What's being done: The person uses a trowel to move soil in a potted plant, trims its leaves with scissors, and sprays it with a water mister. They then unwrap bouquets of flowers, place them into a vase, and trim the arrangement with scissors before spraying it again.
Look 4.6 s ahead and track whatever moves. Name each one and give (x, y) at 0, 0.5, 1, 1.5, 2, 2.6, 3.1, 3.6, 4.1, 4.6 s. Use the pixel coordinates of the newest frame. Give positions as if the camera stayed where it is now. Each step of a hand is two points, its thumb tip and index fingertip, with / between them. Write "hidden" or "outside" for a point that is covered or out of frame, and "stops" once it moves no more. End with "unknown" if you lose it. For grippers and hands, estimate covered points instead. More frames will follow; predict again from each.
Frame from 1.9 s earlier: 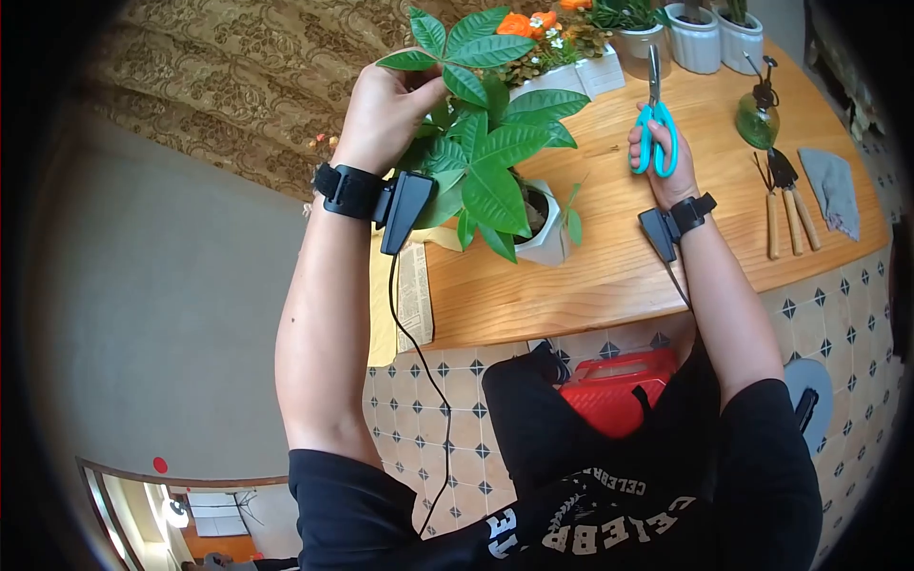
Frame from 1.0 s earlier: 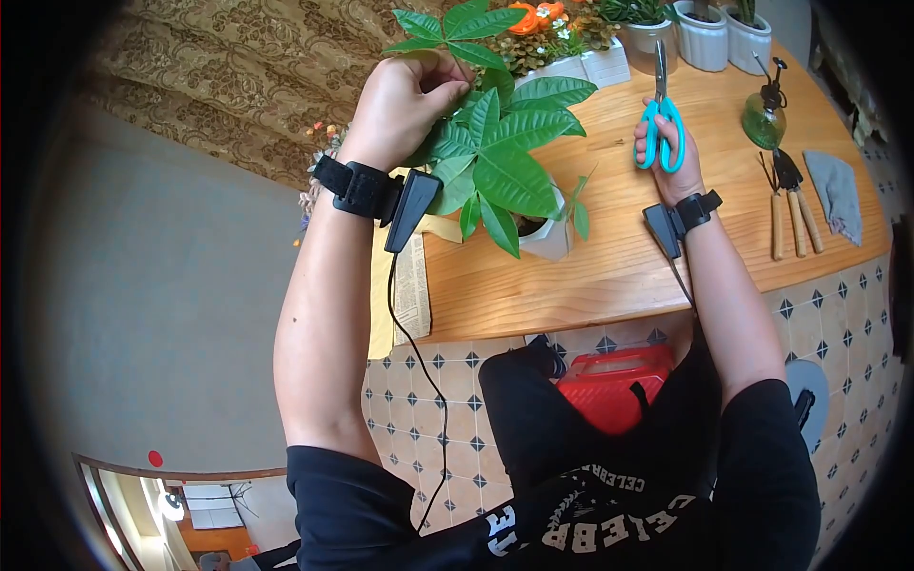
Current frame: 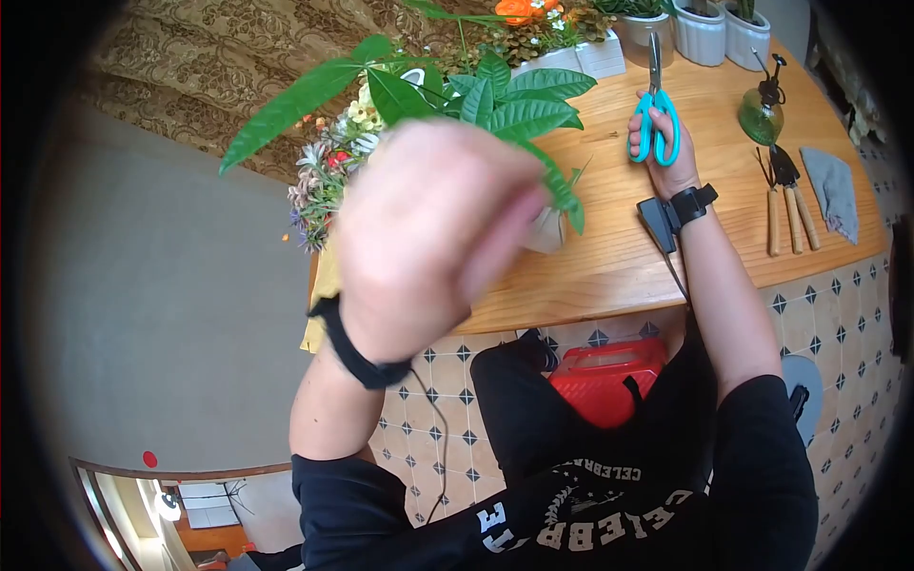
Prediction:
teal-handled scissors: (656, 103) (657, 103) (657, 105) (655, 105) (656, 104) (655, 105) (655, 105) (654, 105) (641, 115) (554, 109)
left hand: (505, 191)/(518, 168) (535, 177)/(530, 174) (489, 120)/(489, 108) (461, 107)/(460, 102) (472, 98)/(456, 92) (505, 174)/(502, 172) (496, 143)/(495, 139) (473, 123)/(468, 115) (466, 117)/(465, 111) (467, 141)/(470, 126)
right hand: (652, 107)/(638, 95) (651, 106)/(638, 96) (651, 108)/(638, 98) (649, 108)/(637, 99) (650, 108)/(637, 100) (650, 109)/(636, 98) (649, 109)/(637, 100) (648, 108)/(635, 100) (631, 134)/(616, 98) (518, 114)/(527, 52)

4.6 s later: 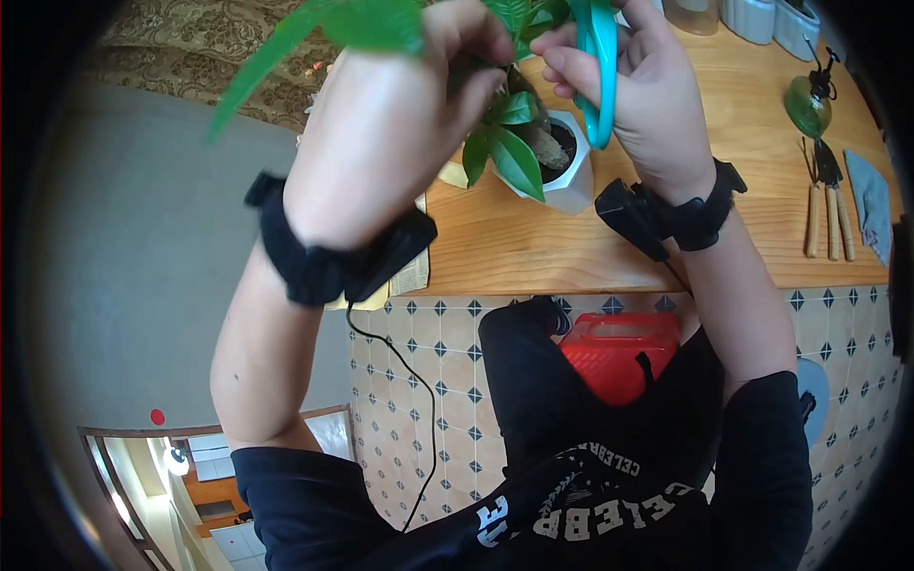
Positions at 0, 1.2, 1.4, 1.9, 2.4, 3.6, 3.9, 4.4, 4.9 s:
teal-handled scissors: (597, 50) (566, 98) (568, 94) (556, 91) (543, 83) (704, 57) (694, 60) stops
money tree in white pot: (526, 107) (526, 107) (526, 107) (526, 107) (526, 107) (525, 109) (537, 105) (525, 72) (551, 75)
left hand: (486, 79)/(491, 61) (476, 73)/(462, 60) (467, 68)/(458, 62) (465, 68)/(457, 59) (467, 73)/(458, 65) (534, 200)/(501, 133) (563, 204)/(527, 135) (589, 153)/(508, 119) (590, 182)/(547, 132)
right hand: (552, 50)/outside (511, 58)/(517, 4) (513, 56)/(529, 5) (510, 69)/(516, 7) (503, 72)/(516, 9) (681, 62)/(686, 40) (671, 67)/(676, 47) stops

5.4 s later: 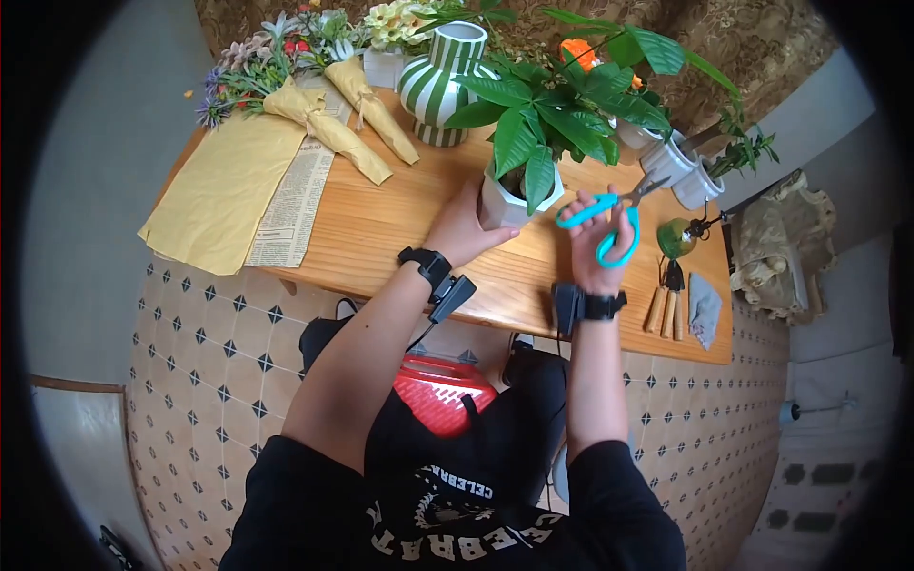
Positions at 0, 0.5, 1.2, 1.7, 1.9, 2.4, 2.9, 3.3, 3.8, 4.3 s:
teal-handled scissors: (621, 208) (575, 301) (557, 302) (550, 297) (563, 293) (643, 274) (659, 225) (642, 264) (560, 289) (537, 341)
money tree in white pot: (540, 136) (543, 142) (552, 167) (544, 156) (546, 154) (541, 155) (543, 153) (542, 152) (554, 161) (560, 152)
left hand: (514, 229)/(492, 175) (513, 238)/(493, 177) (515, 239)/(495, 193) (515, 239)/(497, 188) (517, 241)/(501, 183) (515, 247)/(496, 188) (518, 247)/(501, 183) (514, 243)/(492, 177) stops
right hand: (625, 212)/(610, 188) (558, 316)/(562, 281) (538, 319)/(547, 281) (522, 317)/(542, 277) (534, 311)/(558, 270) (602, 299)/(655, 248) (649, 267)/(667, 206) (608, 308)/(649, 235) (556, 324)/(577, 256) (550, 393)/(524, 326)

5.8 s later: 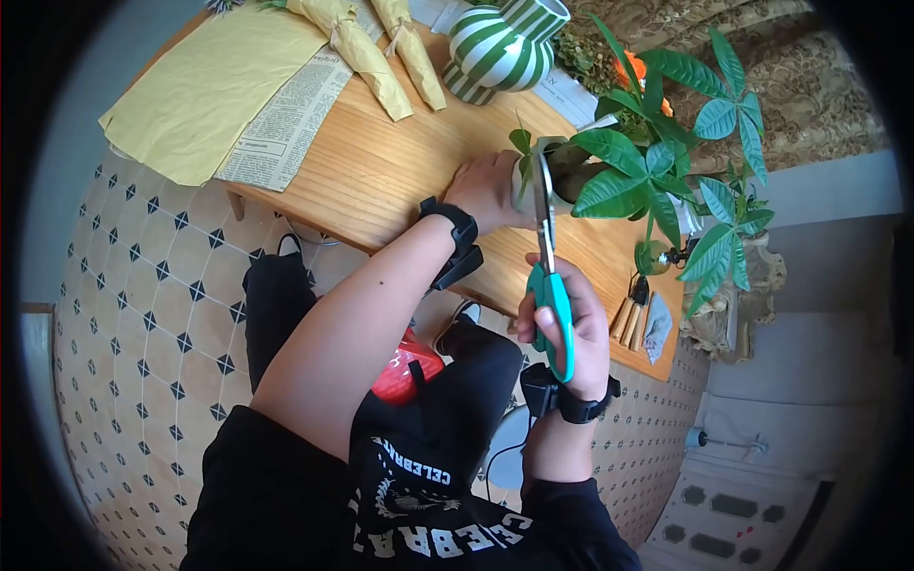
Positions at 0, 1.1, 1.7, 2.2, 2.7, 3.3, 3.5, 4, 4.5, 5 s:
teal-handled scissors: (548, 271) (543, 288) (565, 286) (567, 275) (581, 283) (586, 277) (589, 277) (571, 291) stops
left hand: (528, 223)/(515, 162) (527, 224)/(526, 180) (518, 228)/(524, 164) (519, 225)/(520, 170) (522, 227)/(516, 175) (520, 226)/(518, 172) (519, 225)/(519, 171) (518, 224)/(524, 161) (517, 226)/(523, 168) (523, 232)/(516, 176)
right hand: (530, 313)/(534, 257) (524, 337)/(534, 266) (547, 339)/(559, 260) (558, 313)/(556, 260) (582, 318)/(563, 267) (609, 312)/(561, 262) (622, 309)/(563, 263) (600, 328)/(543, 280) (611, 337)/(555, 283) (604, 339)/(547, 275)

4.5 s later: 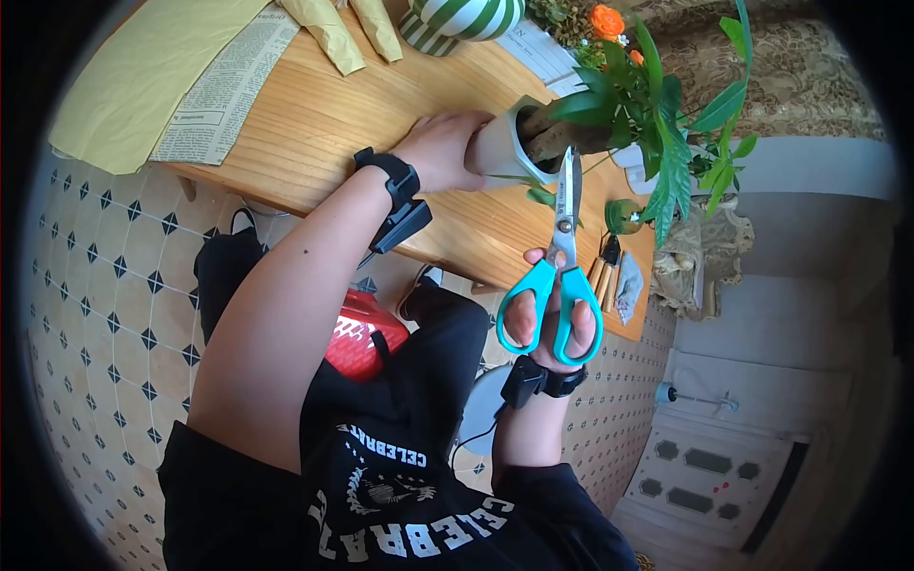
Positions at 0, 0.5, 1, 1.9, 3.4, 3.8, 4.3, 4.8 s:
teal-handled scissors: (560, 261) (554, 258) (558, 274) (682, 352) (692, 258) (667, 258) (648, 266) (633, 266)
money tree in white pot: (588, 126) (588, 123) (557, 118) (547, 102) (542, 102) (534, 97) (526, 85) (529, 83)
left hand: (481, 183)/(487, 121) (488, 191)/(480, 130) (479, 191)/(481, 133) (486, 189)/(491, 139) (486, 193)/(490, 137) (477, 187)/(482, 133) (460, 170)/(466, 131) (467, 175)/(464, 132)
right hand: (594, 308)/(527, 247) (588, 312)/(519, 238) (561, 318)/(533, 259) (685, 428)/(658, 312) (699, 279)/(678, 226) (671, 277)/(655, 228) (651, 281)/(635, 239) (641, 277)/(622, 238)

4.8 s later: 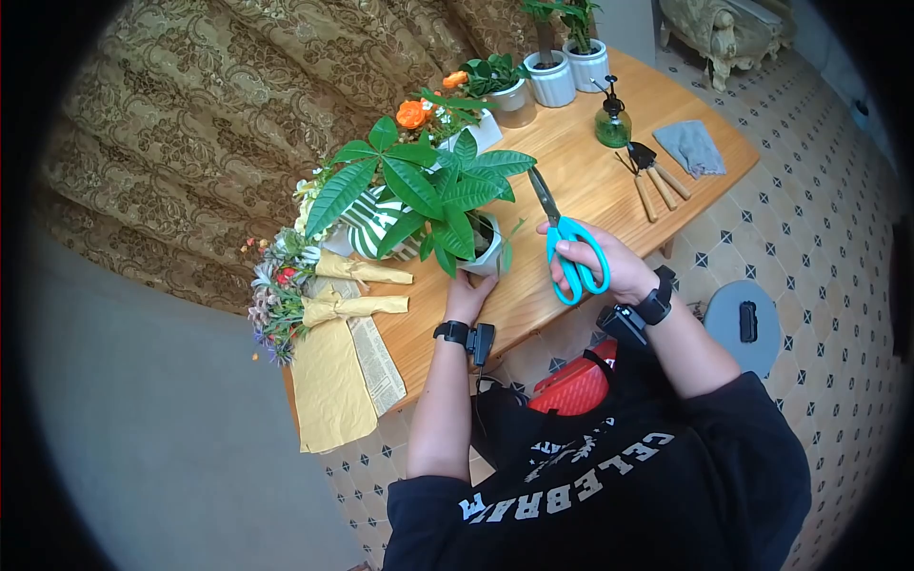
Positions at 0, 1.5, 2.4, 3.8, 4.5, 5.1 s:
teal-handled scissors: (561, 236) (549, 267) (553, 257) (559, 301) (556, 290) (561, 265)
right hand: (561, 243)/(541, 230) (553, 288)/(535, 272) (554, 287)/(540, 252) (568, 327)/(554, 297) (560, 315)/(549, 282) (562, 279)/(553, 267)

